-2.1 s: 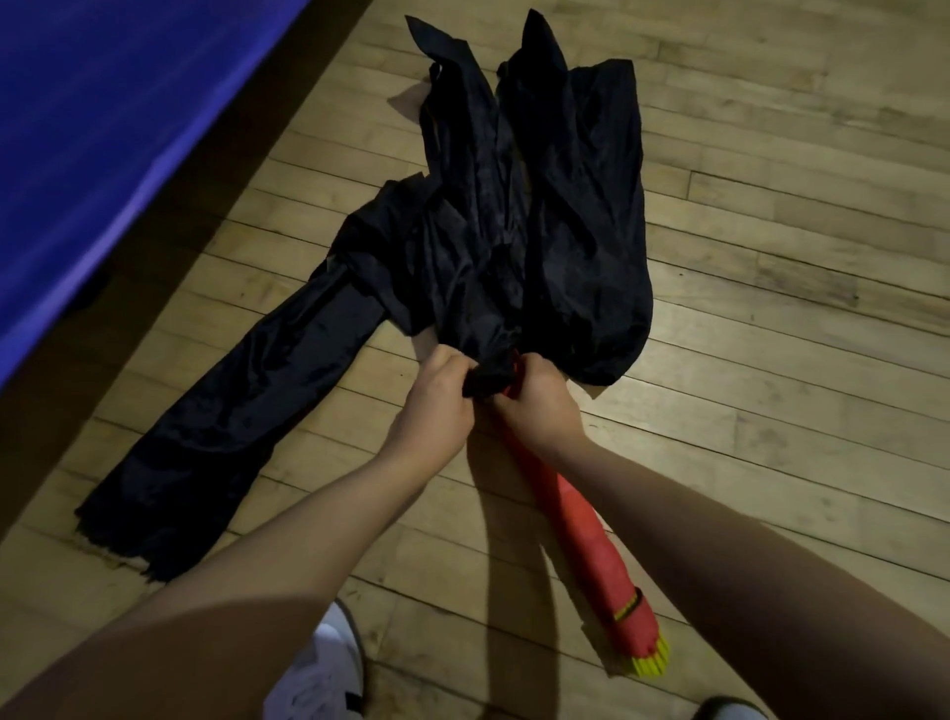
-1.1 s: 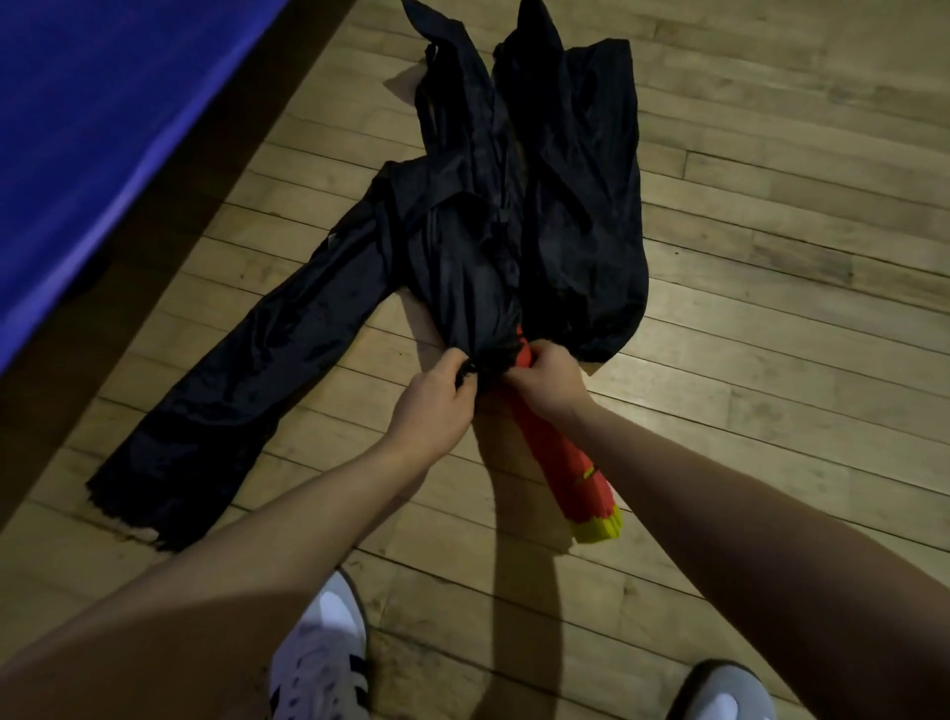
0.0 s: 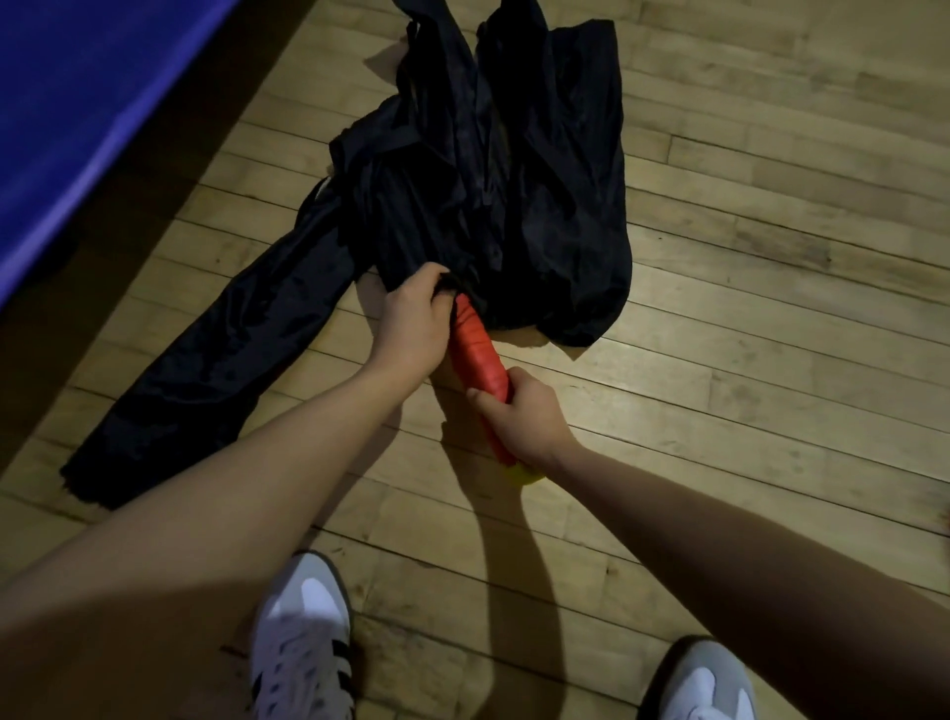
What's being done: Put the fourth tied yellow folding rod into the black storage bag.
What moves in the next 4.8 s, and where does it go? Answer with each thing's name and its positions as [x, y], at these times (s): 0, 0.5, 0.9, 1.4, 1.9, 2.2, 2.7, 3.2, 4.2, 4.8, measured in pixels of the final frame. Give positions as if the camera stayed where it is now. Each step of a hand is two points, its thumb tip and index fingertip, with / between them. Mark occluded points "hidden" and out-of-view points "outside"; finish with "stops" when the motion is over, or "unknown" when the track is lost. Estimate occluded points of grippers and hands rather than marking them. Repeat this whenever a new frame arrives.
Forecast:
yellow rod bundle wrapped in red strap: [482, 368] [486, 323] [489, 395] [490, 410] [463, 412] [462, 389] [461, 381] [462, 368] [503, 273] [636, 242]
black storage bag: [404, 208] [388, 146] [422, 227] [426, 231] [432, 225] [421, 216] [425, 221] [413, 208] [443, 110] [649, 32]
left hand: [444, 283]/[456, 282] [453, 269]/[467, 260] [445, 357]/[449, 336] [511, 452]/[460, 335] [480, 438]/[462, 334] [474, 420]/[440, 352] [451, 412]/[435, 365] [415, 336]/[418, 325] [432, 207]/[451, 192] [575, 187]/[601, 164]
right hand: [470, 385]/[487, 386] [466, 332]/[491, 334] [471, 358]/[501, 350] [495, 336]/[487, 334] [477, 340]/[476, 345] [475, 335]/[469, 317] [442, 386]/[480, 380] [439, 395]/[511, 367] [489, 264]/[500, 290] [605, 233]/[599, 246]

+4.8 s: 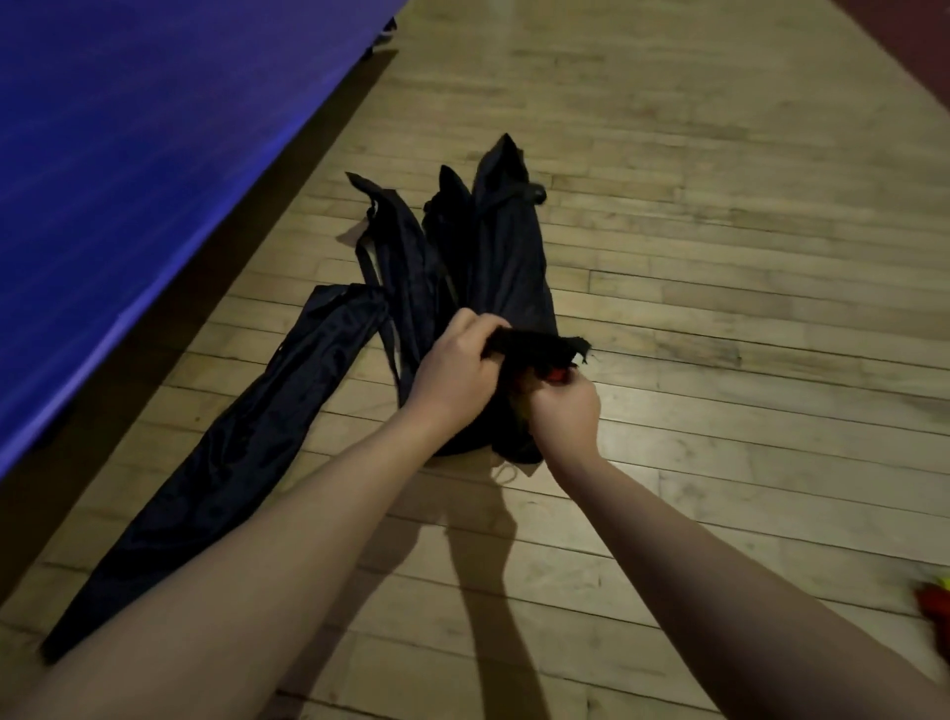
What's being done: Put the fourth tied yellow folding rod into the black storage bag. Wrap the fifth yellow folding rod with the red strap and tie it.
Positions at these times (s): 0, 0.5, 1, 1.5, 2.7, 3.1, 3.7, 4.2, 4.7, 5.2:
yellow rod bundle wrapped in red strap: [552, 377] [579, 413] [599, 442] hidden hidden hidden hidden hidden hidden hidden
black storage bag: [512, 252] [561, 324] [571, 313] [563, 295] [574, 303] stops
yellow folding rod: hidden outside outside outside outside outside [869, 609] [648, 520] [577, 479] [552, 436]
red strap: hidden hidden hidden hidden outside outside outside outside [814, 528] [752, 500]
left hand: [491, 344]/[509, 324] [521, 404]/[545, 387] [588, 445]/[587, 390] [576, 399]/[591, 338] [835, 533]/[825, 520] outside [837, 560]/[866, 549] [599, 488]/[591, 442] [519, 471]/[505, 463] [510, 445]/[487, 461]
right hand: [525, 373]/[524, 382] [579, 426]/[612, 419] [618, 419]/[612, 405] [620, 421]/[612, 417] [883, 620]/[863, 624] outside [857, 617]/[906, 613] [602, 504]/[617, 465] [592, 499]/[590, 459] [539, 507]/[545, 479]

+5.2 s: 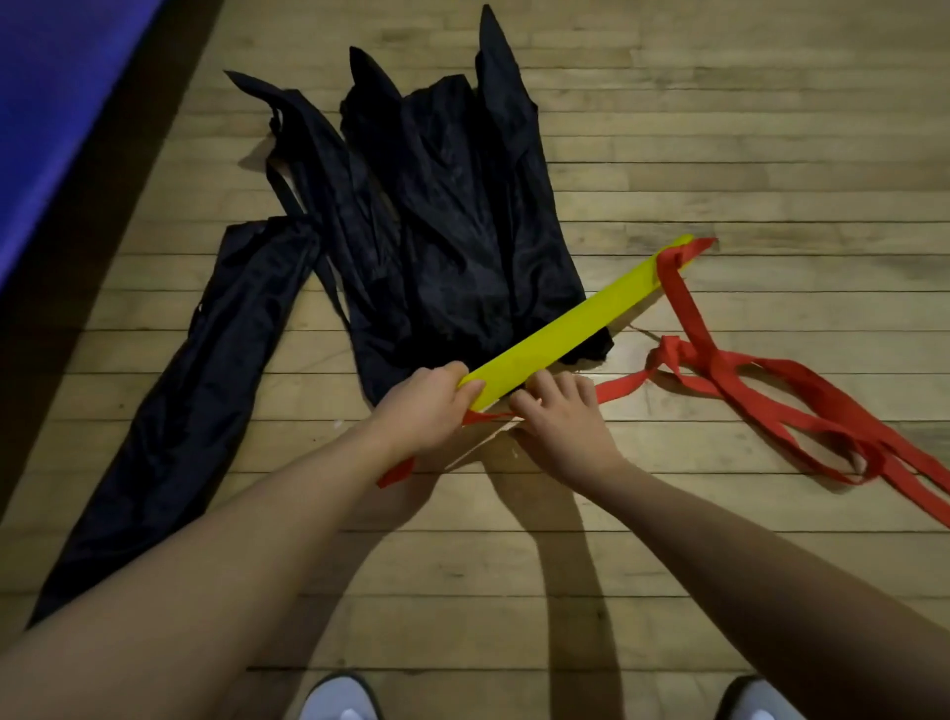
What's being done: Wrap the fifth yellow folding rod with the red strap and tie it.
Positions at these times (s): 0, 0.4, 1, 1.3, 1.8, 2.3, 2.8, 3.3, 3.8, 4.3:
yellow folding rod: [527, 359] [504, 388] [504, 426] [509, 424] [502, 437] [482, 447] [490, 458] [480, 464] [466, 468] [469, 478]
red strap: [750, 393] [740, 404] [755, 425] [754, 428] [723, 462] [805, 501] [801, 509] [782, 509] [633, 489] [631, 483]
left hand: [482, 377]/[460, 398] [485, 432]/[449, 407] [431, 451]/[441, 434] [423, 453]/[444, 410] [494, 433]/[496, 416] [460, 449]/[480, 436] [532, 407]/[524, 406] [523, 426]/[523, 404] [522, 407]/[504, 418] [527, 414]/[520, 412]
right hand: [522, 435]/[525, 406] [524, 419]/[535, 413] [591, 392]/[570, 380] [592, 394]/[572, 381] [546, 429]/[528, 408] [606, 384]/[589, 360] [579, 384]/[580, 348] [590, 384]/[587, 389] [548, 429]/[550, 432] [560, 409]/[559, 424]

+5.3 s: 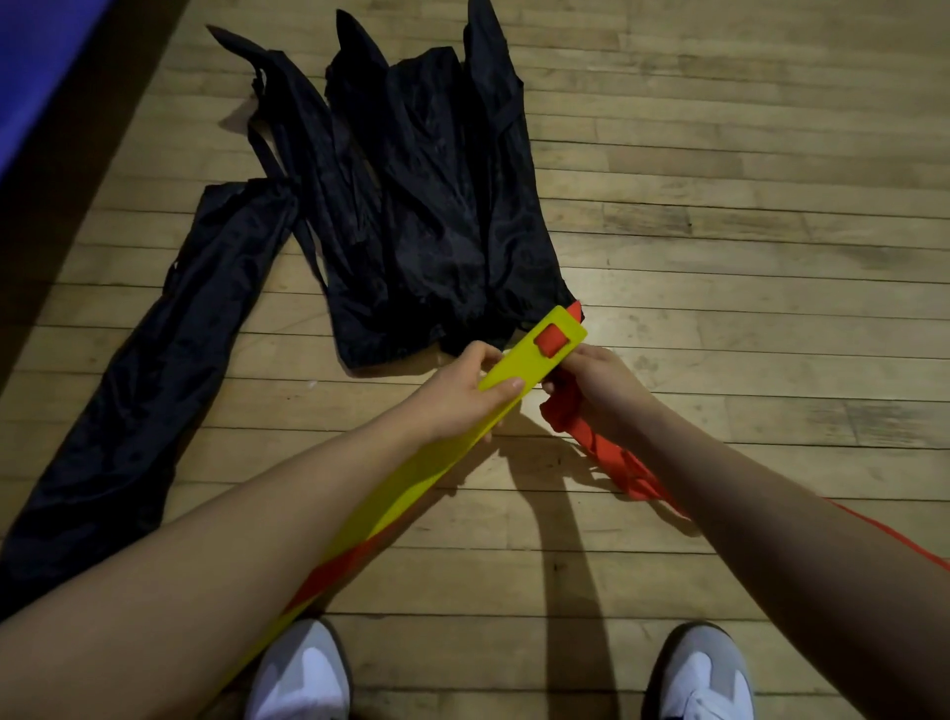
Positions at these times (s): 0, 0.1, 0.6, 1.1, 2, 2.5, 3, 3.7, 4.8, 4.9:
yellow folding rod: [416, 472] [409, 473] [408, 455] [403, 476] [401, 478] [400, 483] [386, 477] [367, 476] [381, 485] [380, 485]
red strap: [601, 448] [607, 447] [601, 443] [596, 455] [583, 459] [585, 460] [571, 449] [548, 401] [570, 472] [570, 472]
left hand: [523, 378]/[507, 372] [519, 375]/[506, 386] [489, 377]/[483, 373] [486, 364]/[470, 360] [497, 372]/[482, 380] [509, 377]/[496, 392] [481, 363]/[461, 399] [462, 338]/[447, 286] [476, 370]/[461, 362] [471, 370]/[463, 369]
right hand: [542, 359]/[531, 367] [551, 354]/[543, 371] [534, 372]/[532, 391] [527, 354]/[536, 371] [495, 370]/[508, 369] [505, 344]/[513, 365] [509, 410]/[507, 414] [547, 409]/[543, 372] [481, 343]/[487, 374] [486, 345]/[480, 376]

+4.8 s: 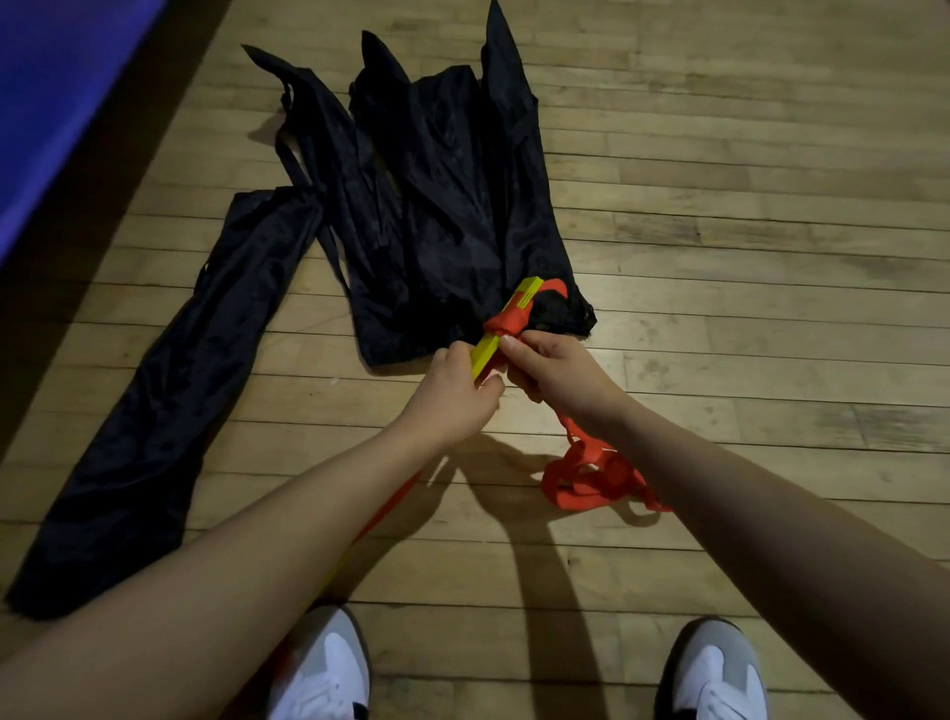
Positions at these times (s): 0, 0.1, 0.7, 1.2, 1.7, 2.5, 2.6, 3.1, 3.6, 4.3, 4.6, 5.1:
yellow folding rod: [404, 475] [403, 474] [396, 475] [401, 474] [399, 472] [391, 477] [382, 474] [386, 477] [377, 482] [389, 461] [388, 457] [391, 475]
red strap: [586, 463] [586, 463] [560, 465] [552, 462] [556, 456] [551, 455] [547, 450] [536, 463] [550, 468] [534, 456] [537, 451] [533, 468]
left hand: [496, 366]/[481, 358] [492, 366]/[482, 365] [482, 361]/[466, 349] [505, 384]/[473, 364] [488, 368]/[493, 396] [476, 395]/[449, 374] [470, 390]/[444, 367] [464, 400]/[442, 373] [446, 393]/[436, 390] [461, 402]/[433, 390] [445, 390]/[434, 381] [457, 396]/[441, 385]
right hand: [502, 340]/[507, 369] [506, 341]/[500, 370] [503, 398]/[495, 407] [509, 380]/[508, 408] [508, 368]/[494, 381] [480, 392]/[494, 400] [491, 400]/[501, 405] [482, 400]/[480, 424] [482, 415]/[497, 437] [506, 415]/[497, 425] [508, 435]/[504, 448] [481, 407]/[482, 426]

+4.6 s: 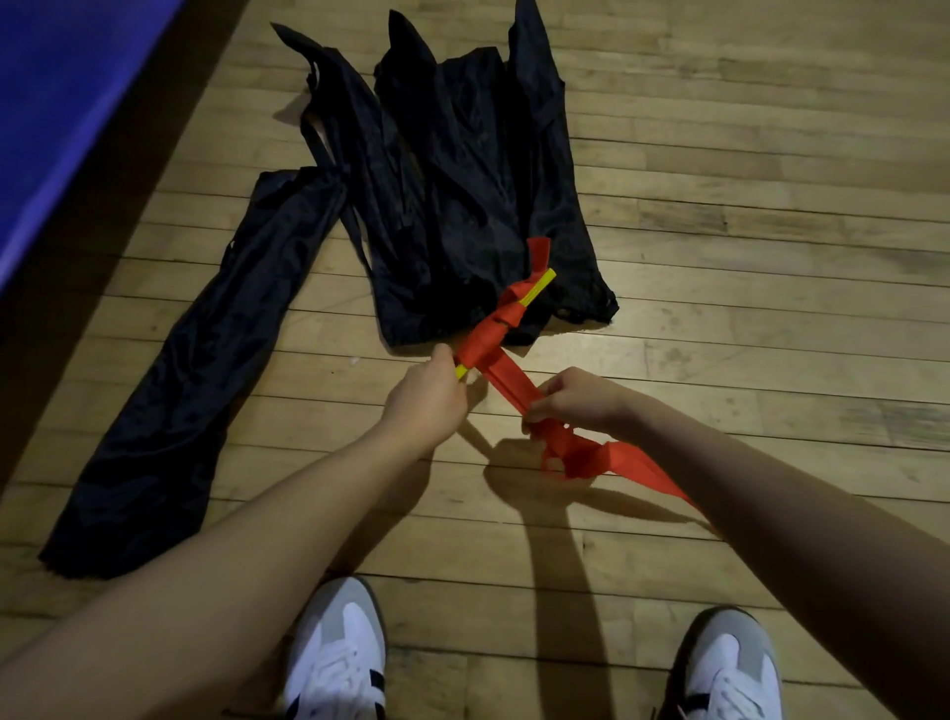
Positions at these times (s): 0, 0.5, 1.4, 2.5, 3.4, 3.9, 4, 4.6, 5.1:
red strap: [557, 434] [553, 449] [533, 448] [539, 443] [536, 431] [530, 413] [530, 410] [546, 440] [554, 446]
left hand: [467, 370]/[455, 361] [479, 376]/[463, 364] [474, 380]/[460, 361] [479, 362]/[486, 344] [484, 360]/[492, 341] [481, 363]/[490, 345] [481, 362]/[487, 345] [472, 376]/[455, 334] [469, 378]/[457, 351]
right hand: [528, 417]/[524, 429] [503, 388]/[503, 406] [501, 425]/[497, 431] [503, 393]/[500, 389] [501, 357]/[495, 354] [498, 336]/[490, 361] [507, 332]/[480, 358] [478, 396]/[470, 390] [489, 396]/[485, 408]

